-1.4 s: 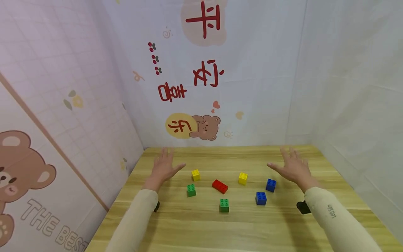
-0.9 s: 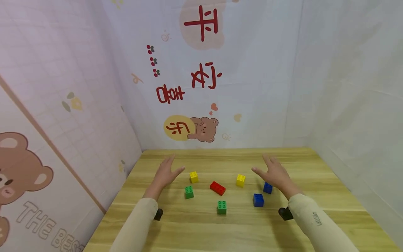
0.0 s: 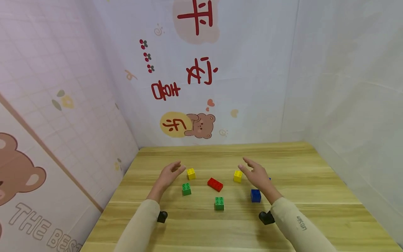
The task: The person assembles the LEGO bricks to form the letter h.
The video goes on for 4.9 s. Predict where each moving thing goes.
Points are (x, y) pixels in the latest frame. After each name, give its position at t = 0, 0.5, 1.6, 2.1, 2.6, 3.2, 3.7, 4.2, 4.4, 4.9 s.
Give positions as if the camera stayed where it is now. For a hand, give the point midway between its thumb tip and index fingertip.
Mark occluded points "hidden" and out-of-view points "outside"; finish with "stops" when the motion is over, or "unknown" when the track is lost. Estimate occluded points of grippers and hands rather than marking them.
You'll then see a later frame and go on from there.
left hand: (182, 165) (181, 169) (183, 185) (185, 189) (185, 191) (185, 192) (185, 191) (185, 191) (185, 190) (189, 185)
right hand: (242, 162) (235, 169) (223, 191) (220, 200) (221, 204) (221, 205) (220, 204) (218, 201) stops

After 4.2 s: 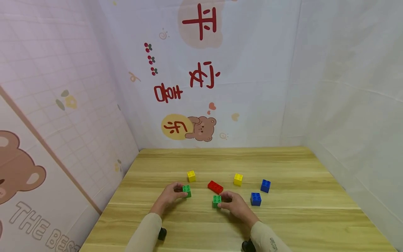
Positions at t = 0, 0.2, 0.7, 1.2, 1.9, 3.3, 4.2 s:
green square LEGO brick: (187, 191) (187, 191) (191, 187) (198, 184) (208, 187) (212, 192) (213, 192)
left hand: (185, 192) (185, 191) (189, 187) (196, 185) (208, 187) (211, 192) (213, 194)

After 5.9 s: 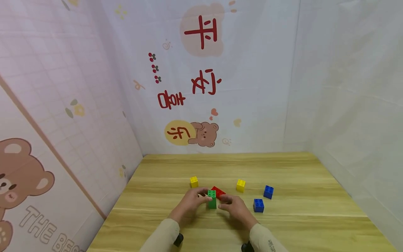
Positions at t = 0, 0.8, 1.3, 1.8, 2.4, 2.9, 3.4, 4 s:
green square LEGO brick: (212, 196) (203, 194) stops
green square LEGO brick: (212, 204) (203, 201) stops
left hand: (212, 197) (201, 195) (197, 189) (205, 177) (221, 169) (230, 172) (240, 176) (250, 192)
right hand: (218, 204) (220, 199) (228, 189) (245, 176) (262, 172) (266, 174) (270, 178) (273, 187)

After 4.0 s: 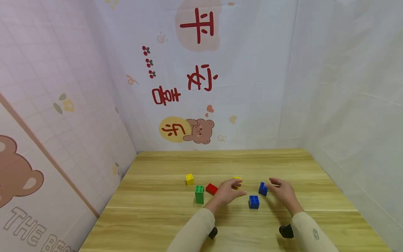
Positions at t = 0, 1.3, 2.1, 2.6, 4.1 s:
blue square LEGO brick: (254, 202) (254, 202) (252, 201) (250, 200) (244, 200)
blue square LEGO brick: (263, 188) (263, 189) (263, 188) (259, 184) (247, 188)
left hand: (246, 189) (254, 202) (253, 202) (250, 201) (244, 201)
right hand: (269, 183) (267, 189) (267, 188) (263, 184) (250, 188)

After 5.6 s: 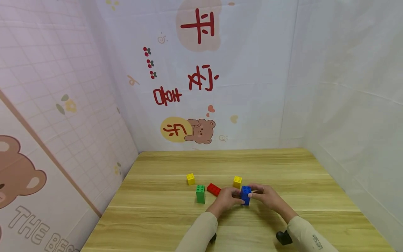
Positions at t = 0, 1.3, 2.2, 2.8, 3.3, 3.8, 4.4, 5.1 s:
left hand: (245, 200) (244, 200) (243, 193) (237, 178) (226, 167) (219, 163) (208, 160) (198, 169)
right hand: (249, 192) (248, 192) (250, 188) (251, 182) (249, 179) (243, 173) (231, 170) (219, 179)

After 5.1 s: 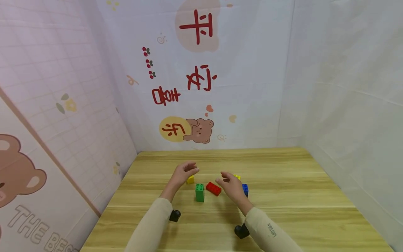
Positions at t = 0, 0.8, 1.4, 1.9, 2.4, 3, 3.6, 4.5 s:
red rectangular LEGO brick: (213, 188) (213, 188) (212, 187) (212, 187) (213, 187) (213, 187) (210, 179) (216, 169)
left hand: (197, 167) (196, 179) (196, 187) (197, 188) (199, 189) (199, 190) (201, 189) (206, 188)
right hand: (218, 178) (217, 187) (217, 189) (217, 192) (218, 192) (217, 191) (213, 183) (222, 172)

